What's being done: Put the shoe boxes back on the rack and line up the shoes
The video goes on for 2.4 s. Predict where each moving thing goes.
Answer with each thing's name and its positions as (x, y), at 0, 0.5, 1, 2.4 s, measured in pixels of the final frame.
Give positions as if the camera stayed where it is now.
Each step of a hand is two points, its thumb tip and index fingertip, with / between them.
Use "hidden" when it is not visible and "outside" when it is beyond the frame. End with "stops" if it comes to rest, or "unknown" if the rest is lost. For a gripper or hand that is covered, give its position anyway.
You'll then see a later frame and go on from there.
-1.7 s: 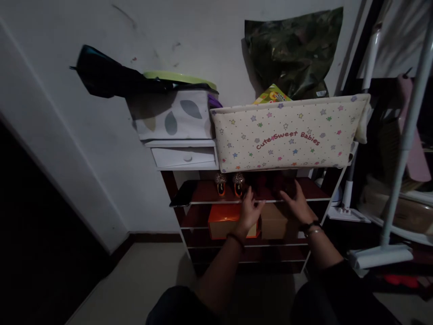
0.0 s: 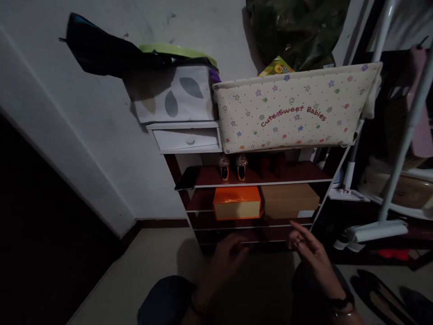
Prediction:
dark red shoe: (278, 164) (290, 165) (298, 166) (271, 168)
left hand: (245, 248)/(248, 244) (229, 214)/(229, 222) (202, 206)/(208, 213) (191, 208)/(198, 218)
right hand: (298, 243)/(292, 224) (271, 175)/(261, 163) (301, 171)/(308, 160) (224, 199)/(220, 183)

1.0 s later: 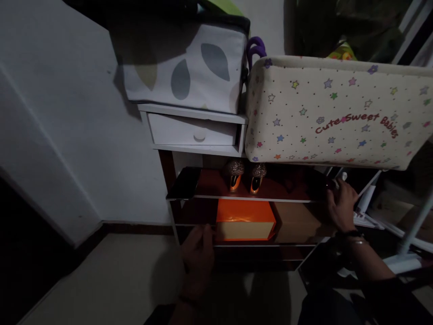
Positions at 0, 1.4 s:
left hand: (206, 227)/(213, 237) (192, 230)/(199, 243)
right hand: (327, 192)/(333, 179) (238, 220)/(235, 198)

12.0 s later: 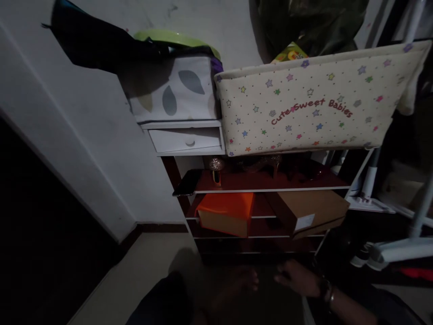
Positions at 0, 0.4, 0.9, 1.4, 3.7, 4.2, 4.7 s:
brown UGG shoe box: (311, 211) (311, 211) (311, 211) (311, 211) (331, 249) (319, 245) (309, 232)
left hand: (246, 264)/(251, 270) (229, 221)/(231, 249) (226, 220)/(233, 246) unknown
right hand: (269, 270)/(280, 272) (310, 228)/(297, 252) (302, 228)/(295, 254) (344, 208)/(346, 195) unknown

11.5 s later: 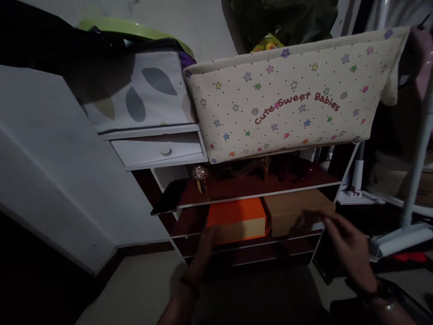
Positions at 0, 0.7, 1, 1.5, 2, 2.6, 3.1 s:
glittery gold high-heeled shoe: (200, 178) (200, 178) (200, 178) (200, 178) (199, 177) (200, 176) (213, 176)
glittery gold high-heeled shoe: (258, 167) (258, 167) (258, 167) (258, 167) (260, 170) (255, 170) (242, 174)
right hand: (321, 221)/(317, 213) (315, 198)/(309, 195) (316, 198)/(310, 195) (297, 185)/(301, 169) (256, 170)/(259, 166) (244, 171)/(248, 171) (230, 177)/(238, 165)

